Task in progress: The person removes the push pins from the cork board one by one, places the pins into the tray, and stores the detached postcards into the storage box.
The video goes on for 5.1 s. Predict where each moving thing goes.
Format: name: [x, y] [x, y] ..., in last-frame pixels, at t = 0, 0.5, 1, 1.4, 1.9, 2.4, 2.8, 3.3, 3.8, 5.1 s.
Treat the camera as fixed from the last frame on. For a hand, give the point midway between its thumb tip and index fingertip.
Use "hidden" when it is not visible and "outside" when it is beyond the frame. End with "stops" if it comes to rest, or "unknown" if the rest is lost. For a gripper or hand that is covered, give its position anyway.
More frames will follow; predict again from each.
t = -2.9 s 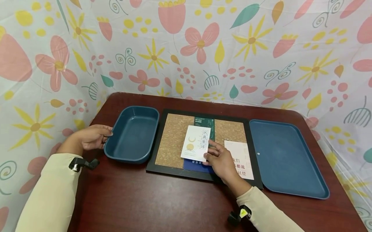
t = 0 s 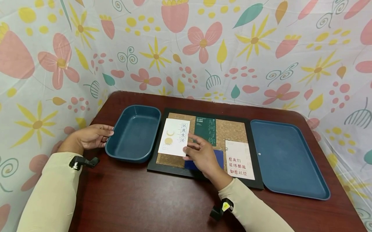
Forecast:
white postcard with gold moon and sun: [174, 137] [169, 138] [165, 138] [163, 139] [159, 139] [154, 139] [153, 137] [148, 137] stops
right hand: [192, 141] [187, 142] [182, 142] [179, 143] [176, 142] [171, 143] [170, 145] [169, 145] [171, 146] [181, 148]

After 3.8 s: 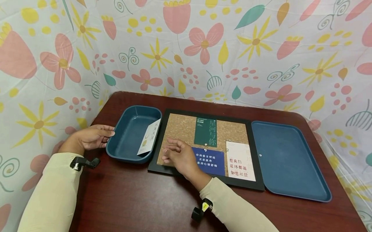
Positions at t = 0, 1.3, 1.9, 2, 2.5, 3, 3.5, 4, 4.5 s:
left hand: [123, 134] [122, 131] [125, 117] [128, 117] [165, 141] [185, 166] [193, 177] [195, 177] unknown
right hand: [172, 146] [182, 149] [190, 149] [191, 149] [200, 148] [208, 148] stops

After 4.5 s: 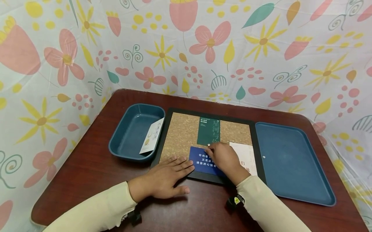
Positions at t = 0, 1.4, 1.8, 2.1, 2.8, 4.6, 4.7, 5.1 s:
small silver push pin: [207, 150] [207, 150] [208, 150] [208, 150] [212, 149] [239, 151] [240, 152] [247, 153]
right hand: [212, 151] [215, 151] [216, 152] [215, 152] [217, 150] [244, 153] [246, 153] [253, 154]

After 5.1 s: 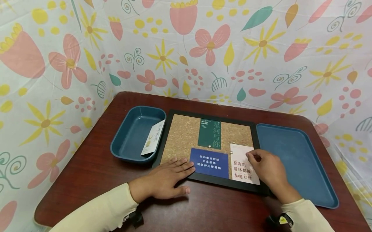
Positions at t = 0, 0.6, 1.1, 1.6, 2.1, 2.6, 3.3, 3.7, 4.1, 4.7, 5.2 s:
small silver push pin: [247, 154] [256, 155] [261, 155] [267, 156] [269, 157] [268, 157] [271, 160] [272, 162] stops
right hand: [254, 155] [263, 156] [267, 157] [273, 157] [275, 157] [273, 157] [261, 155] [246, 155] [231, 155] [226, 152] [233, 150]

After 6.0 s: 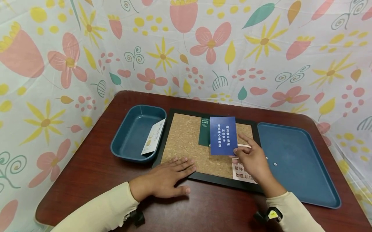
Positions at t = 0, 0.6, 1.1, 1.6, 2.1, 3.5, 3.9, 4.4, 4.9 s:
dark blue postcard with white text: [223, 136] [221, 141] [220, 143] [220, 144] [220, 145] [220, 146] [220, 146] [217, 145] [210, 142]
right hand: [243, 141] [241, 148] [239, 150] [239, 151] [239, 152] [239, 153] [239, 153] [236, 152] [229, 149]

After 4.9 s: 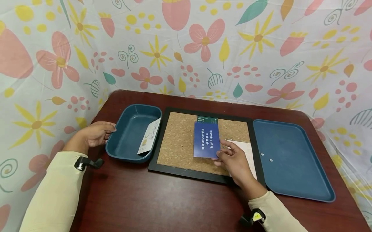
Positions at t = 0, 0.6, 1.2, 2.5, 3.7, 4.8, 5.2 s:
dark blue postcard with white text: [206, 140] [197, 137] [190, 136] [176, 134] [162, 134] [150, 136] [150, 136]
right hand: [225, 147] [215, 144] [207, 143] [194, 141] [178, 140] [169, 141] [170, 142]

